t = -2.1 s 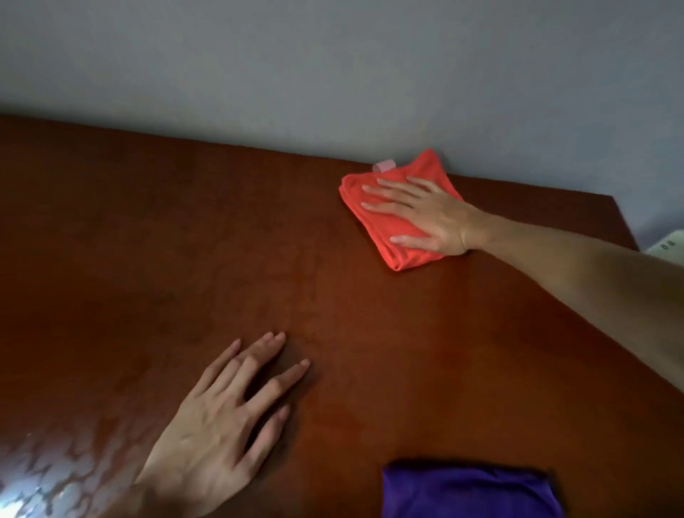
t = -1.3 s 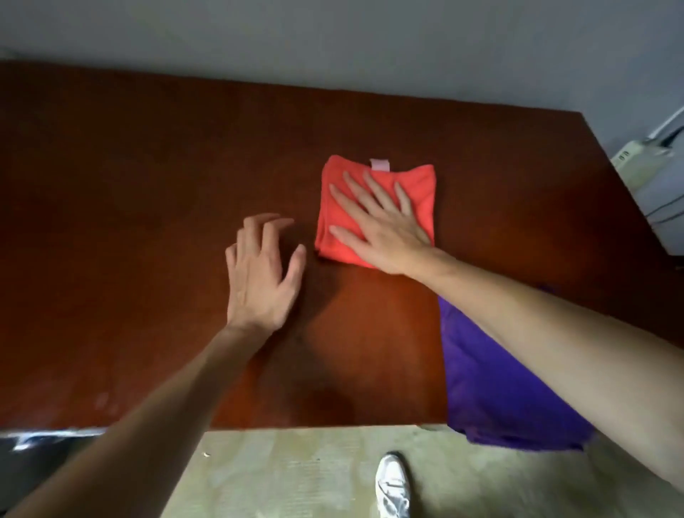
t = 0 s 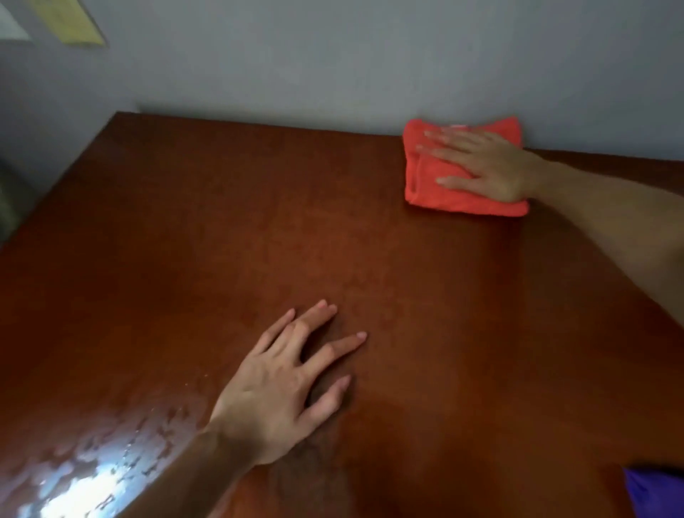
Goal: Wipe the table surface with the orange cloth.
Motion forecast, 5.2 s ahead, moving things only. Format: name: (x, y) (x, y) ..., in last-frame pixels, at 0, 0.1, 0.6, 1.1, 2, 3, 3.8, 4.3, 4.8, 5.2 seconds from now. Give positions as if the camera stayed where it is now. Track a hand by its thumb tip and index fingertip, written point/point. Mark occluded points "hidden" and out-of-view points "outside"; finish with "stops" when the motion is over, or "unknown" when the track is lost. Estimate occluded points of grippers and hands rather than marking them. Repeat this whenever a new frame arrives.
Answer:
orange cloth: (464, 167) (465, 169) (397, 480) (353, 420) (362, 184) (247, 296) (263, 198) (11, 494) (168, 212) (207, 142)
left hand: (345, 376)/(360, 328) (345, 378)/(359, 330) (279, 366)/(288, 341) (227, 371)/(250, 333) (226, 362)/(252, 329) (94, 376)/(133, 331) (85, 368)/(117, 320) outside/(32, 327) outside/(33, 313) outside/(37, 311)
right hand: (436, 182)/(418, 149) (433, 177)/(426, 141) outside/(348, 397) (318, 472)/(292, 379) (316, 194)/(337, 150) (227, 338)/(206, 280) (215, 208)/(245, 165) outside (138, 242)/(143, 199) (161, 149)/(191, 117)

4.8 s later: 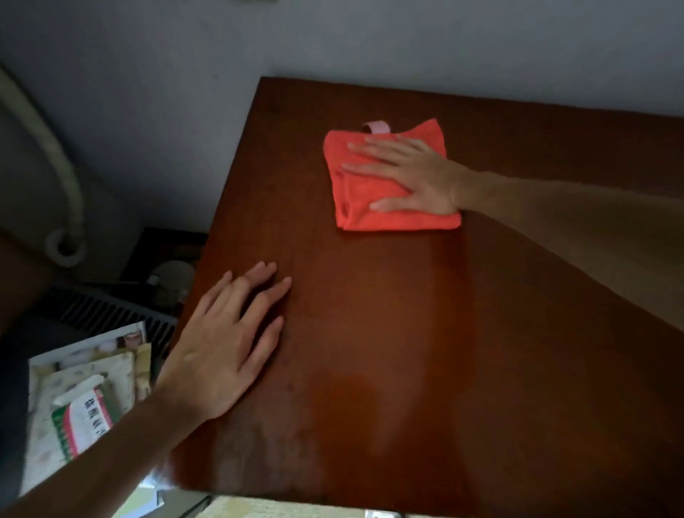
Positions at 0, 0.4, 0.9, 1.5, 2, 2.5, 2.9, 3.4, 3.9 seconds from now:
orange cloth: (392, 178) (399, 108) (336, 239) (273, 358) (291, 122) (274, 165) (206, 446) (219, 443) (188, 350)
left hand: (278, 319)/(287, 283) (279, 317)/(290, 281) (248, 311)/(253, 300) (197, 334)/(201, 297) (212, 264)/(213, 230) (143, 244)/(156, 233) (149, 339)/(160, 317) (191, 392)/(174, 361) (119, 391)/(130, 310)
right hand: (369, 209)/(346, 167) (366, 114)/(364, 83) (290, 249)/(304, 190) (246, 404)/(214, 339) (264, 138)/(258, 105) (231, 182)/(238, 135) (147, 497)/(156, 397) (222, 432)/(268, 341) (223, 432)/(262, 305)

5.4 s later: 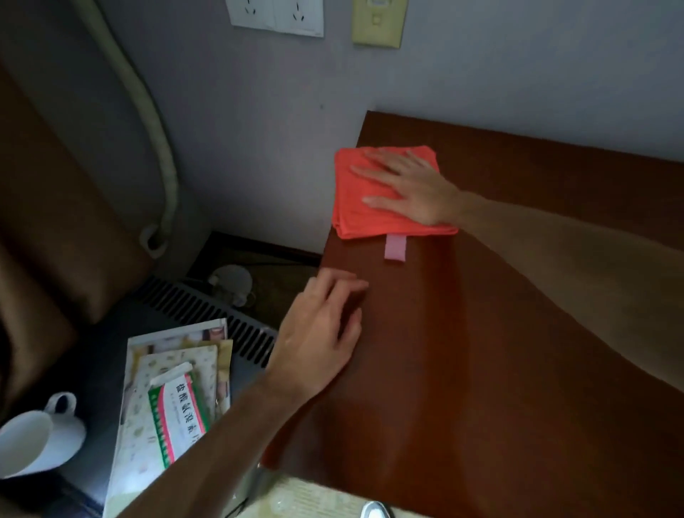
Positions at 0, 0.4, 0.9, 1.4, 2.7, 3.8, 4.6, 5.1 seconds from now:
orange cloth: (391, 192) (405, 143) (459, 420) (488, 227) (612, 462) (595, 227) outside (670, 195)
left hand: (356, 312)/(362, 289) (379, 307)/(383, 275) (395, 340)/(382, 311) (435, 362)/(427, 309) (432, 363)/(420, 315) (439, 359)/(427, 312) (640, 420)/(600, 364) (635, 415)/(580, 362)
right hand: (367, 205)/(356, 169) (378, 139)/(389, 114) (424, 448)/(418, 367) (468, 239)/(442, 202) (581, 485)/(546, 401) (568, 219)/(576, 188) outside/(663, 344) (652, 190)/(648, 160)

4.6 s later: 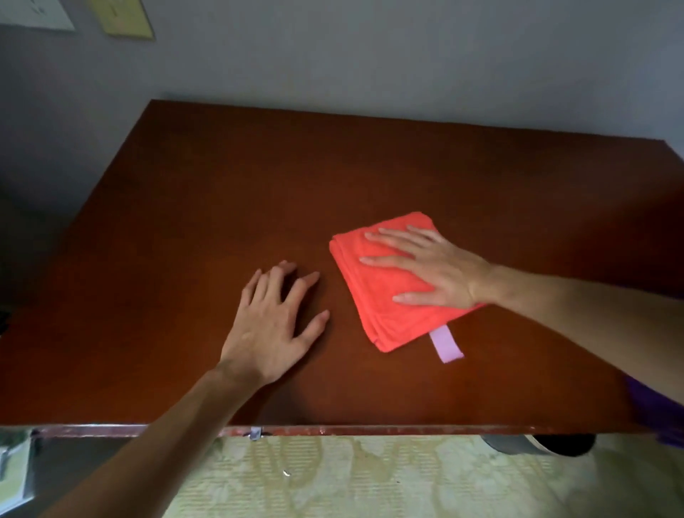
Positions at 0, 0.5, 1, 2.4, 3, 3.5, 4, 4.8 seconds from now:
orange cloth: (402, 280) (406, 146) (429, 212) (448, 149) (527, 302) (541, 307) (535, 163) (591, 215)
left hand: (323, 312)/(314, 279) (339, 313)/(315, 284) (340, 308)/(314, 280) (342, 305)/(314, 278) (345, 308)/(315, 287) (483, 303)/(464, 288) (547, 290)/(534, 261) (551, 292)/(532, 264)
right hand: (392, 295)/(365, 255) (386, 143)/(389, 121) (406, 209)/(408, 180) (428, 146)/(429, 125) (510, 303)/(504, 260) (516, 312)/(500, 265) (524, 164)/(506, 143) (585, 215)/(568, 187)

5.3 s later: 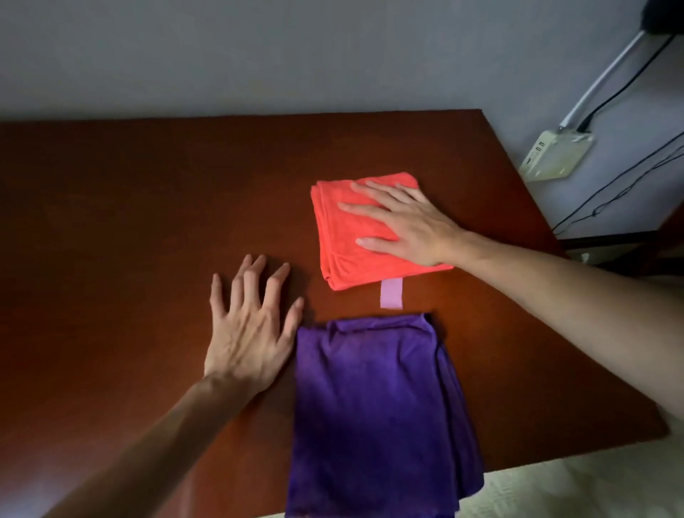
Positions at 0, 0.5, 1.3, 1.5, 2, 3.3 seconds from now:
orange cloth: (377, 230) (393, 137) (467, 256) (470, 199) (462, 141) (553, 370)
left hand: (297, 302)/(285, 271) (298, 303)/(296, 268) (401, 287)/(390, 254) (399, 284)/(390, 246) (401, 284)/(393, 245) (444, 387)/(413, 331)
right hand: (361, 240)/(344, 203) (375, 138)/(374, 112) (452, 264)/(435, 222) (459, 207)/(438, 176) (445, 144)/(440, 119) (536, 391)/(513, 330)

